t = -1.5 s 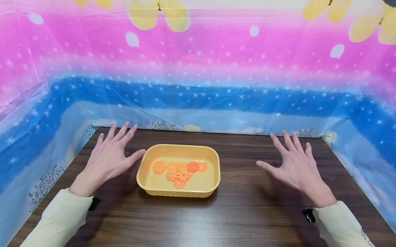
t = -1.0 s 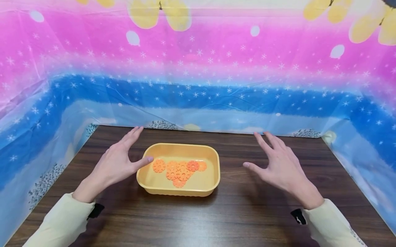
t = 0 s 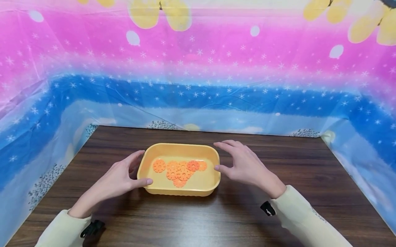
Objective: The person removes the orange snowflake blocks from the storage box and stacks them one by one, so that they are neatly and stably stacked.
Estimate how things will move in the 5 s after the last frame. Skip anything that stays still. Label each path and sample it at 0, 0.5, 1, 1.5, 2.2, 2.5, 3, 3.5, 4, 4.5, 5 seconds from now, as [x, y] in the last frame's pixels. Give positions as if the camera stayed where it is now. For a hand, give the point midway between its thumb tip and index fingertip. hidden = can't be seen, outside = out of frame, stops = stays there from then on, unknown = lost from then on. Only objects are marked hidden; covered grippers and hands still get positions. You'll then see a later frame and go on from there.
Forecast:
right hand: [210, 155] [197, 158] [187, 162] [182, 168] [181, 171] [181, 171] stops

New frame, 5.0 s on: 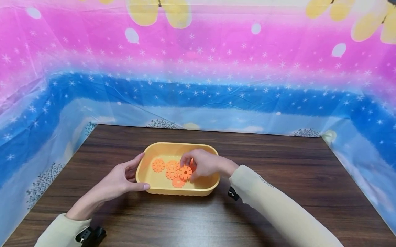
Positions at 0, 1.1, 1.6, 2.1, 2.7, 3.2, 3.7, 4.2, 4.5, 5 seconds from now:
orange snowflake block: [186, 172] [205, 157] [227, 155] [240, 159] [247, 163] [247, 165] stops
right hand: [183, 172] [202, 156] [222, 155] [235, 159] [242, 163] [242, 164] [241, 165] [242, 164] stops

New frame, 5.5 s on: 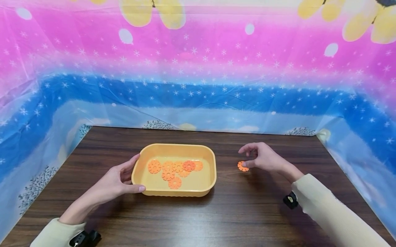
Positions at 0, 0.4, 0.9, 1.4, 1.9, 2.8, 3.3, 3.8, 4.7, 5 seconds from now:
right hand: [235, 157] [227, 155] [214, 153] [197, 156] [185, 164] [176, 178] stops

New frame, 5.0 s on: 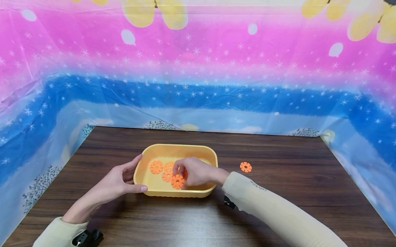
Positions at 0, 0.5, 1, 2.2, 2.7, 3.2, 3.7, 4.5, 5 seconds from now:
orange snowflake block: [178, 182] [177, 180] [176, 176] [194, 163] [208, 160] [223, 159] [235, 158] [247, 163] [247, 165]
right hand: [176, 180] [176, 179] [175, 173] [191, 161] [205, 159] [219, 158] [231, 158] [242, 162] [242, 163]

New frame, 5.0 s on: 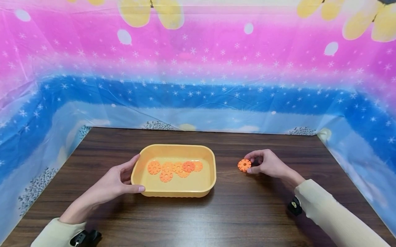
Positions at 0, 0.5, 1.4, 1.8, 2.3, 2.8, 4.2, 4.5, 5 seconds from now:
right hand: [240, 163] [239, 164] [239, 164] [239, 165] [239, 165] [240, 163] [195, 161] [186, 163] [174, 170]

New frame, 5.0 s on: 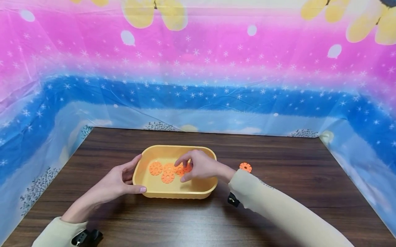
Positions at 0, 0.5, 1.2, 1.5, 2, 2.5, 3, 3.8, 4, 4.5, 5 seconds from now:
orange snowflake block: [168, 177] [168, 177] [169, 180] [169, 180] [169, 182] [169, 181] [169, 181] [173, 171] [177, 169] [189, 164] [203, 159]
right hand: [176, 171] [168, 176] [168, 178] [168, 179] [169, 179] [169, 178] [168, 179] [173, 169] [176, 167] [186, 163] [200, 157]

